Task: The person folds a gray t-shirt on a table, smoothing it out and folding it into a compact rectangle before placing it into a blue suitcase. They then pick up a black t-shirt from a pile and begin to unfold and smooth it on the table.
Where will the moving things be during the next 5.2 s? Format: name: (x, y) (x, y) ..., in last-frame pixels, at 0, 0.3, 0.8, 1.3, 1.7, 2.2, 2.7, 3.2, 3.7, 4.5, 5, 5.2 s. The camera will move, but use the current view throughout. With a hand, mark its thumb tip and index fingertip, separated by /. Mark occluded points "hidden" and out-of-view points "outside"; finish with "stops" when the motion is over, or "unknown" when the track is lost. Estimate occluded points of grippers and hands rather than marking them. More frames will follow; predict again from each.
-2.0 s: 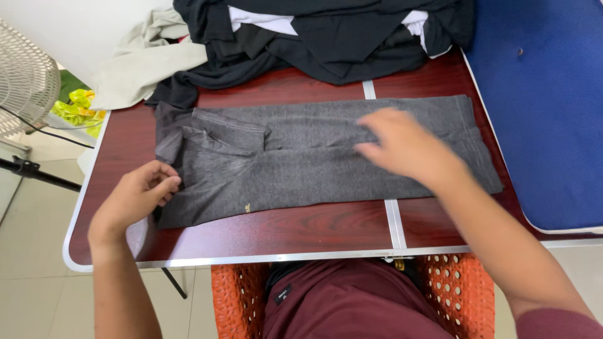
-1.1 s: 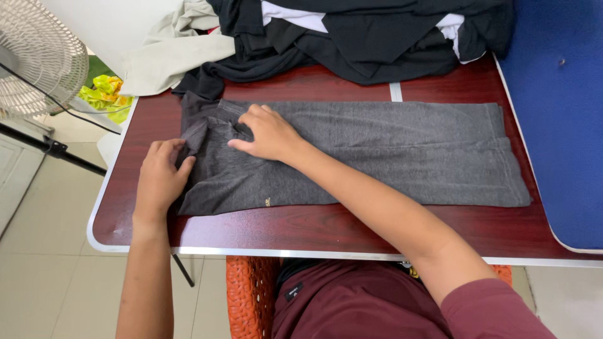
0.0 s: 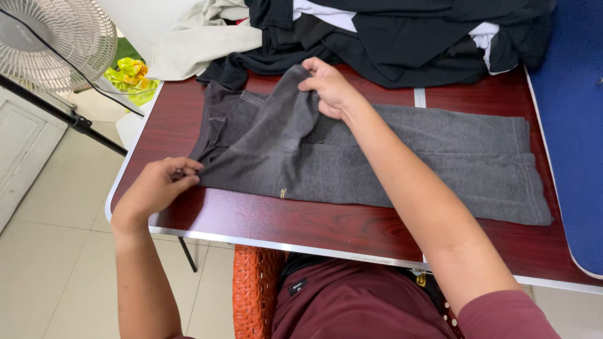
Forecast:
left hand: (197, 179)/(201, 168) (192, 181)/(198, 163) (162, 170)/(182, 146) (187, 171)/(191, 165) (202, 170)/(195, 164) (194, 168)/(186, 165) (236, 124)/(230, 120) (280, 90)/(273, 81) (244, 93)/(245, 80) (228, 140)/(230, 128) (237, 149)/(217, 146) (246, 134)/(230, 127)
right hand: (299, 87)/(296, 72) (311, 95)/(293, 80) (304, 94)/(296, 75) (383, 168)/(392, 144) (424, 163)/(433, 156) (479, 155)/(503, 152) (403, 137)/(414, 135) (310, 103)/(316, 92) (291, 96)/(293, 90) (291, 132)/(294, 127) (311, 164)/(301, 144) (295, 135)/(304, 123)

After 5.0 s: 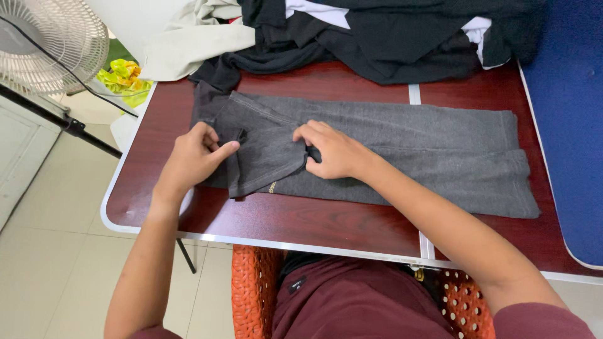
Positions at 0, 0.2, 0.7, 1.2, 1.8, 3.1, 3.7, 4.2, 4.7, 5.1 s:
gray t-shirt: (353, 154) (355, 155) (355, 153) (354, 154) (354, 154) (332, 155) (334, 161) (326, 158) (322, 157) (328, 155)
left hand: (234, 147)/(214, 145) (243, 132)/(227, 125) (212, 133)/(218, 109) (205, 130)/(210, 119) (218, 158)/(209, 139) (246, 165)/(222, 134) (261, 157)/(233, 127) (314, 140)/(291, 108) (316, 138)/(294, 107) (315, 132)/(295, 106)
right hand: (308, 162)/(298, 142) (292, 132)/(301, 121) (291, 122)/(295, 112) (296, 131)/(296, 113) (295, 152)/(298, 121) (385, 157)/(402, 126) (446, 128)/(478, 103) (344, 128)/(371, 97) (463, 111)/(467, 100) (499, 100)/(501, 99)

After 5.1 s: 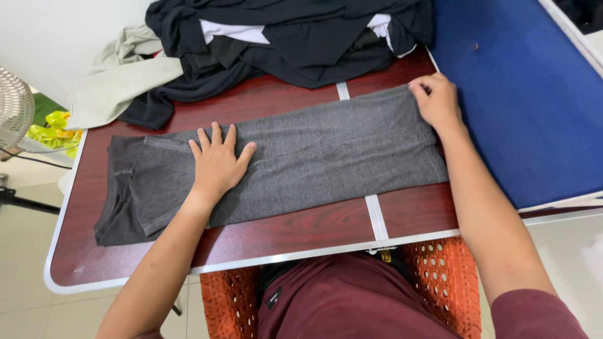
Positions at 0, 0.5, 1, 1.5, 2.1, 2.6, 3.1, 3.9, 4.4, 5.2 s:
left hand: (254, 146)/(230, 126) (255, 147)/(230, 126) (254, 147)/(230, 125) (254, 147)/(229, 125) (253, 148)/(228, 126) (278, 164)/(265, 133) (299, 187)/(286, 145) (320, 212)/(321, 169) (274, 167)/(246, 132) (254, 167)/(232, 132)
right hand: (412, 84)/(414, 83) (415, 86)/(413, 87) (411, 86)/(413, 87) (379, 105)/(380, 88) (347, 129)/(356, 102) (320, 158)/(322, 125) (368, 157)/(376, 127) (339, 174)/(343, 139) (267, 167)/(266, 131) (396, 108)/(408, 87)

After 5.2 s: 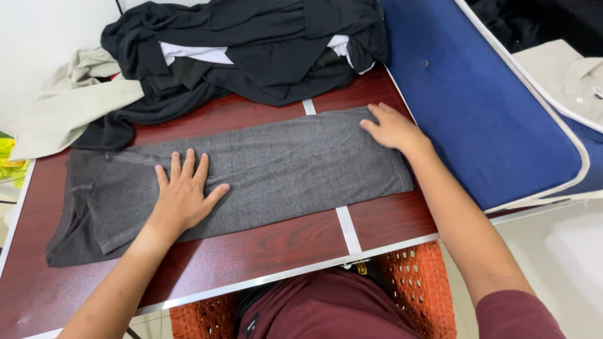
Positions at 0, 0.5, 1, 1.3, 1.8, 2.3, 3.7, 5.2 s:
gray t-shirt: (237, 182) (238, 179) (241, 178) (259, 175) (228, 186) (208, 189) stops
left hand: (228, 187)/(203, 153) (387, 193)/(405, 180) (403, 185)/(416, 183) (419, 179)/(434, 170) (336, 199)/(349, 195) (250, 231)/(260, 222) (263, 157)/(243, 129) (285, 198)/(272, 162)
right hand: (362, 122)/(372, 103) (370, 108)/(373, 103) (373, 108)/(377, 108) (388, 96)/(387, 89) (350, 91)/(331, 92) (239, 139)/(240, 135) (288, 121)/(287, 119) (296, 199)/(298, 162)

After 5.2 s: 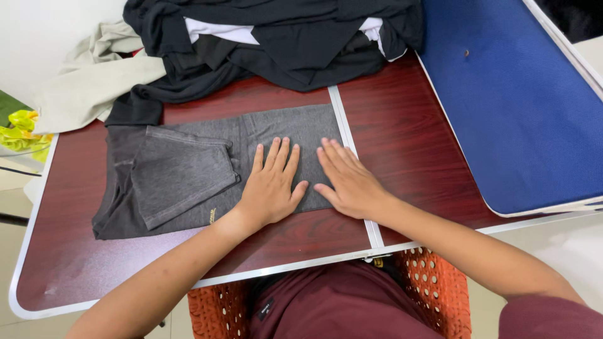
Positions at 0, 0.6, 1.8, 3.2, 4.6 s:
gray t-shirt: (228, 169) (225, 170) (230, 169) (230, 167) (264, 163)
left hand: (305, 183)/(295, 146) (305, 184)/(293, 146) (265, 145)/(243, 142) (263, 159)/(249, 156) (379, 202)/(389, 198)
right hand: (317, 186)/(321, 148) (321, 230)/(323, 181) (283, 134)/(271, 128) (253, 126)/(250, 119) (352, 111)/(354, 108)

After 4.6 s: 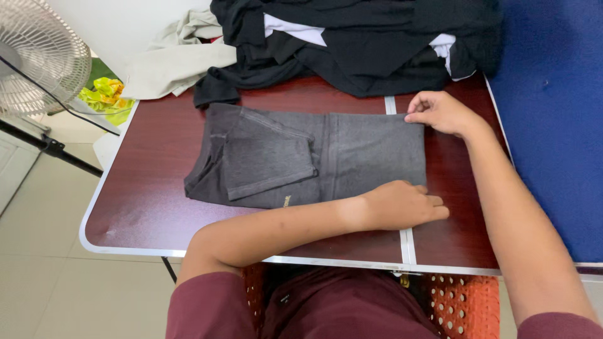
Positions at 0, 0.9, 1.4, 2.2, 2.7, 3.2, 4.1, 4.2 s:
gray t-shirt: (311, 158) (354, 153) (330, 167) (356, 180) (355, 175) (358, 169) stops
left hand: (425, 216)/(436, 214) (357, 176)/(372, 173) (268, 182)/(278, 180) (311, 131)/(317, 119) (312, 128)/(317, 115) (308, 119)/(310, 111) stops
right hand: (408, 120)/(410, 118) (372, 81)/(363, 75) (310, 114)/(305, 110) (400, 132)/(400, 133) (399, 129)/(401, 125) (403, 124)/(407, 119) (405, 123)/(408, 122) (413, 117)/(410, 113)

